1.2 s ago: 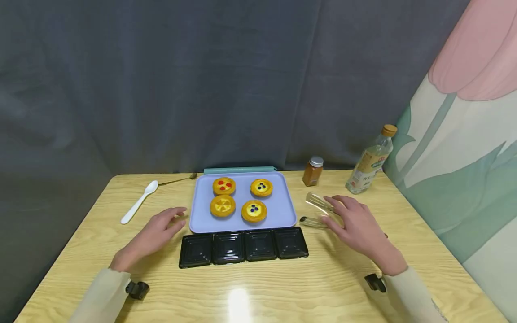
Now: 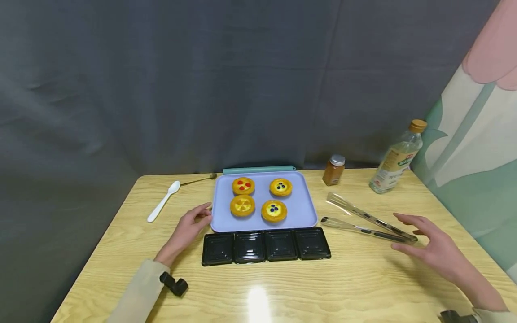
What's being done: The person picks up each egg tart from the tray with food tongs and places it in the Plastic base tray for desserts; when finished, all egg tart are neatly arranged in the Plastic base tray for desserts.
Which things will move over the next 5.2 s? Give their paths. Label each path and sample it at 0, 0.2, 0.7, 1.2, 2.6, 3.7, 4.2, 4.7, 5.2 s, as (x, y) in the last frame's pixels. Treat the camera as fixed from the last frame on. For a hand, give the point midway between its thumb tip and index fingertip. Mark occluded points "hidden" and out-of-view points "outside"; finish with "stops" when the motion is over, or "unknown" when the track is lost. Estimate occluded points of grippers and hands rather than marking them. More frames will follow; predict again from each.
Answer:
metal food tongs: (370, 225) (370, 225) (370, 225) (370, 225) (360, 223) (346, 225) (329, 224) (313, 222) (306, 220)
right hand: (399, 229) (403, 228) (403, 226) (388, 223) (374, 225) (360, 226) (343, 227) (329, 223) (322, 222)

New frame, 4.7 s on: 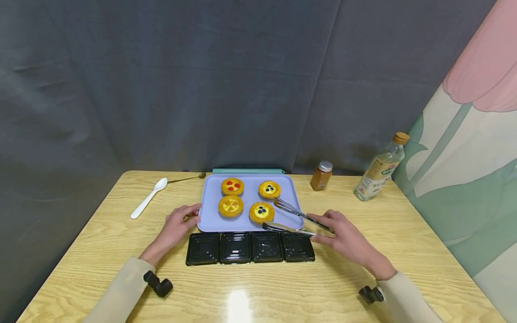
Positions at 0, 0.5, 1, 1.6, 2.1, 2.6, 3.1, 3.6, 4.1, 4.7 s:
metal food tongs: (301, 224) (293, 222) (293, 222) (296, 222) (310, 228) (323, 240) (330, 248) (335, 252) (334, 254) (333, 247)
blueberry egg tart: (262, 213) (262, 213) (261, 214) (264, 213) (278, 218) (289, 228) (295, 236) (297, 239) stops
right hand: (315, 226) (308, 225) (307, 225) (311, 226) (327, 234) (341, 248) (347, 257) (350, 260) (351, 261) (349, 254)

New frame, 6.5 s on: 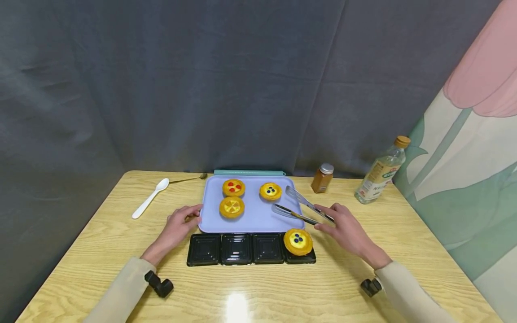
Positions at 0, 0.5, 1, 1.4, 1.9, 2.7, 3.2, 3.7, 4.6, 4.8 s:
metal food tongs: (305, 211) (300, 204) (294, 200) (293, 199) (294, 199) (296, 203) (299, 210) (302, 220) (303, 244) (303, 247)
blueberry egg tart: (271, 191) (271, 191) (271, 191) (271, 192) (271, 192) (272, 195) (274, 201) (272, 210) (269, 233) (268, 238)
right hand: (321, 216) (315, 210) (310, 207) (309, 206) (310, 207) (313, 211) (317, 217) (320, 226) (322, 250) (321, 252)

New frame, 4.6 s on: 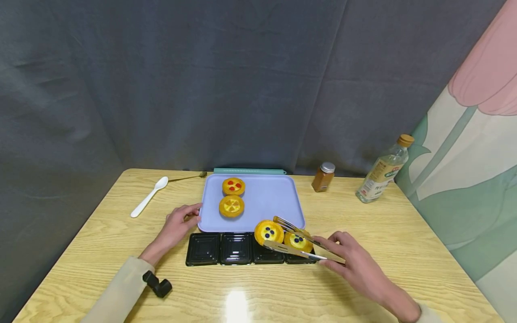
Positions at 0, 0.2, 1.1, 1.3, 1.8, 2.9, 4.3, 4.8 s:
metal food tongs: (304, 244) (303, 248) (301, 250) (301, 250) (304, 246) (286, 228) (263, 213) (259, 212)
right hand: (322, 250) (322, 253) (319, 256) (319, 257) (321, 253) (301, 233) (279, 218) (274, 216)

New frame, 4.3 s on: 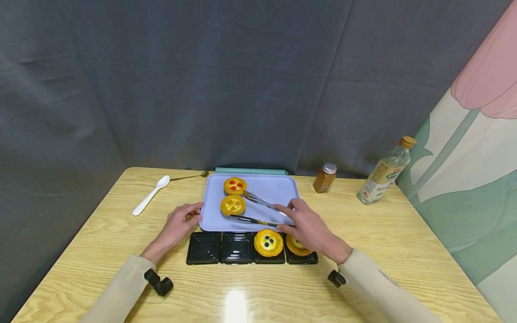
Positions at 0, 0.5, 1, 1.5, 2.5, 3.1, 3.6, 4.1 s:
metal food tongs: (265, 214) (261, 212) (262, 212) (261, 213) (267, 220) (271, 234) (271, 245) (271, 247)
egg tart with yellow fruit: (233, 206) (233, 206) (233, 206) (233, 207) (235, 214) (236, 227) (236, 239) (235, 243)
right hand: (281, 218) (276, 216) (276, 217) (276, 217) (283, 226) (287, 240) (289, 249) (288, 251)

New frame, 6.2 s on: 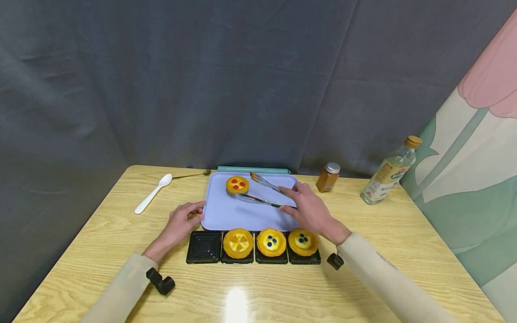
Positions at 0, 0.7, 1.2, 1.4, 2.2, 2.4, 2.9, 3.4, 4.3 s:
metal food tongs: (269, 194) (262, 191) (261, 191) (262, 191) (267, 194) (268, 196) (271, 204) (261, 215) (244, 241)
egg tart with red fruit: (238, 186) (238, 186) (238, 186) (238, 186) (241, 189) (242, 190) (239, 196) (228, 209) (205, 239)
right hand: (284, 200) (277, 197) (277, 197) (277, 197) (282, 201) (284, 202) (286, 210) (281, 222) (261, 243)

